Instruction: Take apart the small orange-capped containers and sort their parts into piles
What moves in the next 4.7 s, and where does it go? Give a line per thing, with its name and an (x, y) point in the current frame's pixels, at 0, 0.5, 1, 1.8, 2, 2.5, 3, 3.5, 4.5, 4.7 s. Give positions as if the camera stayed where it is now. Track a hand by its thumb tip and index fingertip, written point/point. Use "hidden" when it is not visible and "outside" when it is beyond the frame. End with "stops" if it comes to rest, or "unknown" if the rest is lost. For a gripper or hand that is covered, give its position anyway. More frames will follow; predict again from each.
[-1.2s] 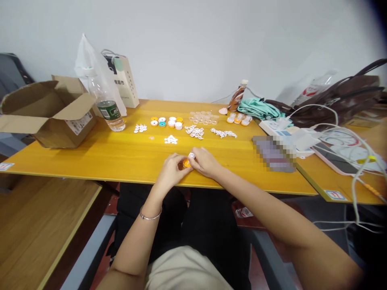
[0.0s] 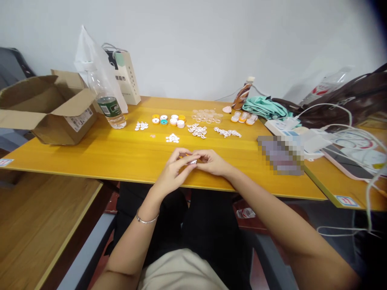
white plastic core insert: (193, 161) (194, 158) (193, 153) (191, 156) (190, 154) (190, 155) (193, 158) (194, 158) (186, 153) (184, 152)
left hand: (194, 165)/(201, 156) (194, 161)/(197, 155) (193, 158)/(195, 150) (191, 160)/(194, 150) (190, 159)/(193, 150) (190, 159)/(193, 152) (191, 161)/(195, 154) (192, 161)/(195, 155) (189, 156)/(188, 151) (189, 156)/(187, 153)
right hand: (192, 165)/(188, 163) (195, 161)/(193, 158) (195, 158)/(191, 155) (194, 157)/(192, 155) stops

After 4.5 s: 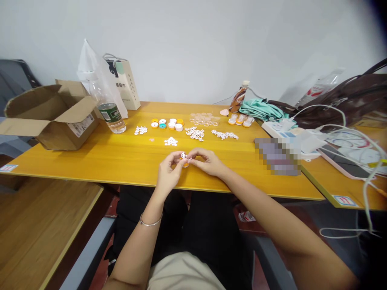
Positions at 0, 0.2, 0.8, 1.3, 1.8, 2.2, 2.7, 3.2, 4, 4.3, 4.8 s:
small white plastic ring: (189, 159) (188, 158) (196, 148) (198, 133) hidden hidden hidden hidden hidden hidden hidden
left hand: (186, 159)/(185, 154) (186, 158)/(184, 155) (180, 156)/(179, 153) (183, 158)/(181, 153) (181, 158)/(180, 149) (179, 156)/(182, 153) (181, 156)/(181, 155) (182, 158)/(182, 158) (180, 154)/(180, 156) (182, 155)/(183, 158) (184, 155)/(185, 165)
right hand: (188, 162)/(187, 159) (188, 159)/(189, 158) (196, 148)/(198, 150) (199, 133)/(199, 134) (197, 137)/(196, 138) (186, 153)/(185, 157) (186, 154)/(183, 154) (186, 155)/(182, 155) (185, 157)/(185, 151) (184, 161)/(185, 156) (184, 165)/(184, 165)

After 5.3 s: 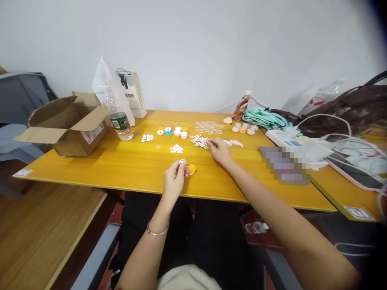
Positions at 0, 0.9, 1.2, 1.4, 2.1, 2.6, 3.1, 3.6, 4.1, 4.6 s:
orange round cap: (191, 169) (191, 169) (191, 169) (191, 169) (191, 169) (191, 169) (195, 168) (187, 139) (184, 138) (183, 139)
white plastic core insert: (183, 162) (195, 161) (232, 140) (225, 142) hidden hidden hidden hidden hidden hidden
left hand: (185, 162)/(189, 165) (192, 166)/(189, 162) (191, 166)/(190, 163) (191, 166)/(190, 163) (184, 165)/(187, 161) (193, 173)/(188, 156) (195, 175)/(192, 161) stops
right hand: (206, 140)/(204, 143) (198, 157)/(197, 158) (231, 138)/(229, 139) (226, 140)/(226, 141) (239, 134)/(236, 136) (194, 174)/(194, 166) (195, 172)/(194, 167) (185, 141)/(186, 138) (185, 140)/(187, 135) (193, 158)/(193, 157)

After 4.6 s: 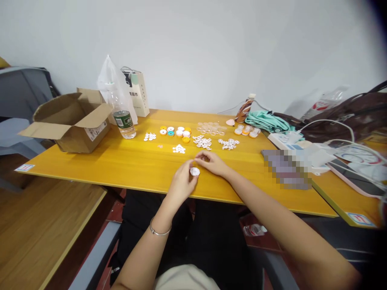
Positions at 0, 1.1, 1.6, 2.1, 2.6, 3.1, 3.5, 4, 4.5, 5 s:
tiny white plastic piece: hidden hidden hidden (195, 169) (177, 148) (180, 147) hidden hidden hidden hidden
left hand: (196, 175)/(196, 162) (196, 172)/(197, 172) (194, 170)/(196, 171) (195, 172)/(194, 174) (176, 146)/(177, 148) (179, 147)/(179, 148) (194, 163)/(196, 164) (199, 172)/(200, 171) (199, 171)/(197, 170) (201, 172)/(198, 169)
right hand: (195, 159)/(196, 158) (198, 179)/(195, 171) (198, 177)/(195, 171) (198, 177)/(194, 170) (198, 177)/(195, 169) (197, 178)/(195, 169) (198, 178)/(196, 169) (197, 178)/(199, 168) stops

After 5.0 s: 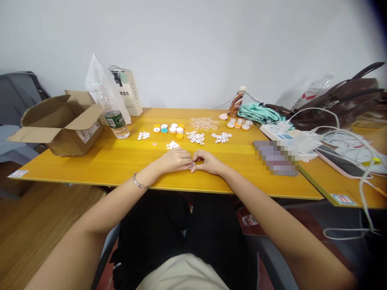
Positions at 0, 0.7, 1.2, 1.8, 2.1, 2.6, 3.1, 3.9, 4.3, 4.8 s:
tiny white plastic piece: hidden hidden (190, 164) (188, 151) (172, 144) hidden hidden hidden hidden hidden
tiny white plastic piece: hidden hidden hidden hidden hidden hidden hidden hidden (186, 161) (177, 146)
left hand: (194, 166)/(192, 163) (194, 167)/(193, 166) (192, 167)/(193, 168) (188, 149)/(187, 151) (171, 142)/(172, 144) (183, 155)/(183, 154) (188, 162)/(187, 163) (188, 163)/(188, 162) (188, 160)/(187, 160) (178, 144)/(175, 145)
right hand: (190, 172)/(194, 163) (190, 171)/(193, 164) (191, 172)/(192, 165) (191, 170)/(189, 163) (190, 171)/(189, 162) stops

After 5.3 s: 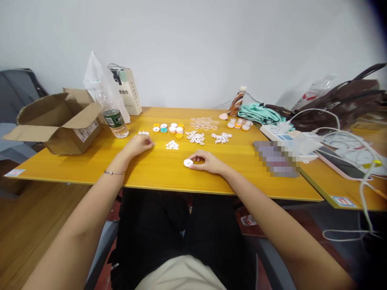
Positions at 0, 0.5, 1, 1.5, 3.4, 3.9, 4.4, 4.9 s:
white round base cup: (188, 163) (190, 158) (165, 135) (161, 134) stops
small white disc pin: hidden hidden (188, 165) (188, 165) (141, 139) (141, 138) (141, 137) hidden
small clear-lidded container: (232, 123) (232, 123) (232, 123) (232, 123) (229, 126) (199, 156) (198, 158) (194, 162)
left hand: (153, 145)/(152, 145) (188, 165)/(194, 162) (163, 138)/(163, 140) (158, 135)/(160, 137) (142, 144)/(143, 142) (141, 141)/(139, 140) (143, 138)/(143, 139) (198, 175)/(191, 167)
right hand: (190, 168)/(188, 161) (191, 162)/(190, 159) (192, 157)/(190, 152) (192, 157)/(190, 155) (228, 125)/(233, 116) (198, 158)/(200, 147) (194, 162)/(199, 156) (192, 165)/(193, 162)

